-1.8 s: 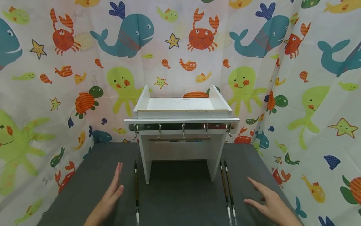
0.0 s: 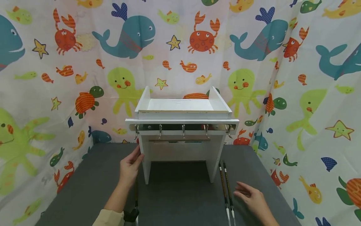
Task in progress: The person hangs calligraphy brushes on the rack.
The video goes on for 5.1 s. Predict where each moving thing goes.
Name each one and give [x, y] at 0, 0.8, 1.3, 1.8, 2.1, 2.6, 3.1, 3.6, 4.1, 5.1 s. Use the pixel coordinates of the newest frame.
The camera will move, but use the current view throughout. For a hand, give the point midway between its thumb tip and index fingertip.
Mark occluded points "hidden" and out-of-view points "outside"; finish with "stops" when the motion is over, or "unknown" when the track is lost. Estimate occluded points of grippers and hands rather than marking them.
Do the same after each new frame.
dark brown calligraphy brush: [230, 193] [230, 193] [230, 193] [231, 194] [234, 191] [236, 186] [236, 179] [238, 173] [224, 175] [213, 183]
right hand: [235, 186] [232, 186] [231, 190] [232, 192] [234, 191] [236, 184] [235, 176] [234, 172] [222, 179] [210, 185]

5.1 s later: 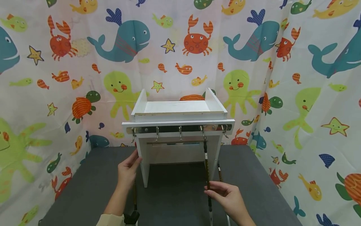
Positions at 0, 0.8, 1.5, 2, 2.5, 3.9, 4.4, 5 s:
dark brown calligraphy brush: [208, 182] [206, 179] [202, 165] stops
right hand: [208, 186] [205, 182] [209, 174] [217, 174] [222, 180] [225, 195] [226, 196] [225, 192]

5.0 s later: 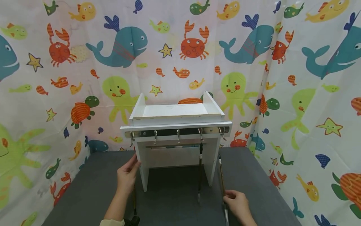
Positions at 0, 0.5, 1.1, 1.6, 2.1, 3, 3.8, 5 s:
reddish-brown calligraphy brush: [224, 191] [224, 184] [225, 176] [223, 174] [214, 178] [196, 184] [188, 184] [186, 184]
right hand: [225, 194] [223, 187] [223, 182] [221, 182] [213, 186] [197, 192] [191, 195] [188, 194]

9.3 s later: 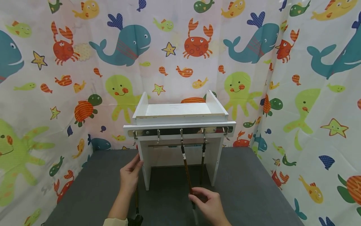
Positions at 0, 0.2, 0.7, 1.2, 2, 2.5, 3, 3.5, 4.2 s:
reddish-brown calligraphy brush: [189, 181] [188, 180] [178, 168] stops
left hand: [143, 156] [143, 156] [144, 156] [143, 156] [143, 156] [143, 156] [140, 162] [135, 179] [139, 191]
right hand: [190, 191] [189, 189] [191, 188] [209, 172] [220, 156] stops

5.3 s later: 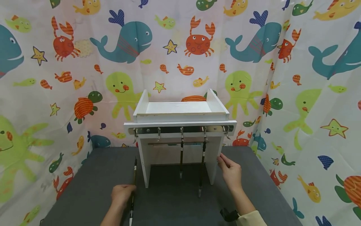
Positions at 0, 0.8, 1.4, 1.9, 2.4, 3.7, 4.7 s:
brown calligraphy brush: [133, 191] [131, 180] [132, 177] [140, 178] [147, 182] [148, 180] [153, 178]
left hand: [138, 186] [135, 175] [136, 173] [145, 177] [151, 179] [154, 177] [157, 176]

